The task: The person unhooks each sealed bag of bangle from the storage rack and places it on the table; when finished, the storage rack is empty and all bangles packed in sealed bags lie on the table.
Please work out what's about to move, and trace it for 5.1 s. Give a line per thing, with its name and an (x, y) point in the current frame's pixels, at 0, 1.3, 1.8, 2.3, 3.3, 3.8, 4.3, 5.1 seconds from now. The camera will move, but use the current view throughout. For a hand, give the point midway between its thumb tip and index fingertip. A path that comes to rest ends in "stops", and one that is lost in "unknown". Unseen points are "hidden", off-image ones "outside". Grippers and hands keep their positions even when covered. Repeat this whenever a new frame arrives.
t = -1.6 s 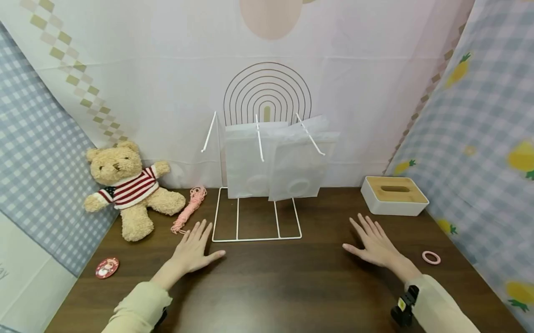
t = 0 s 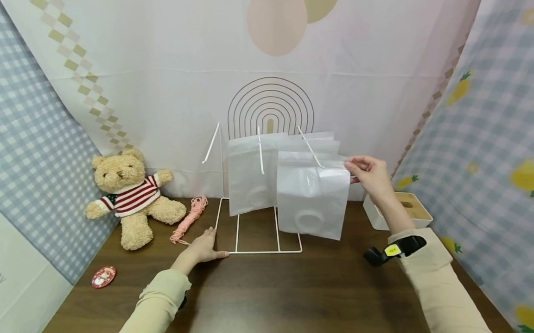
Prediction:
white sealed bag with pale bangle: (313, 196) (351, 228) (339, 234) (337, 237) (343, 241) stops
white sealed bag with purple bangle: (314, 146) (314, 146) (314, 146) (314, 146) (301, 172) (303, 179) (310, 186) (321, 203)
right hand: (346, 162) (382, 195) (362, 198) (356, 204) (329, 141) (336, 148) (342, 155) (354, 168)

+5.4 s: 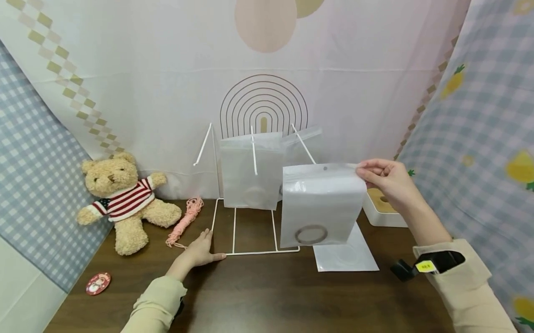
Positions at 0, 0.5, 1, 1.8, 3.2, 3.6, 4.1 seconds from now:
white sealed bag with purple bangle: (321, 205) (347, 255) (356, 286) (359, 308) (355, 302) stops
white sealed bag with brown bangle: (300, 149) (300, 149) (300, 149) (300, 149) (300, 149) (296, 163) hidden
right hand: (359, 171) (379, 213) (378, 237) (375, 273) (326, 148) (322, 132) unknown

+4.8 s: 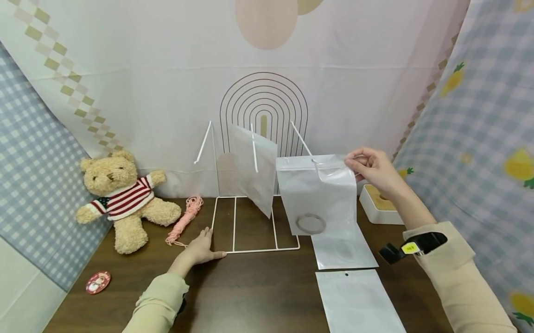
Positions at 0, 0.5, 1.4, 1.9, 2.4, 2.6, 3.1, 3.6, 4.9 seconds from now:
white sealed bag with brown bangle: (318, 195) (308, 221) (287, 299) stops
white sealed bag with clear bangle: (254, 170) (254, 170) (254, 170) (254, 170) (254, 170) (254, 170) (254, 170) (253, 169) (259, 214)
right hand: (346, 162) (341, 188) (307, 255) (308, 260) (295, 230) (292, 232) stops

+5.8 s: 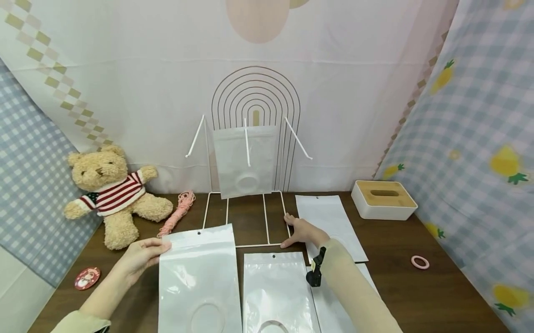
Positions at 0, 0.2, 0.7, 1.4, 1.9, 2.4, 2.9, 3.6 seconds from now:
white sealed bag with clear bangle: (199, 281) (202, 291) (206, 291) stops
white sealed bag with white bangle: (245, 161) (245, 161) (245, 161) (245, 161) (246, 164) (251, 179) (243, 206) (234, 230)
left hand: (174, 245) (183, 257) (185, 264) (213, 209) (224, 140) (224, 154) (222, 172) (204, 186)

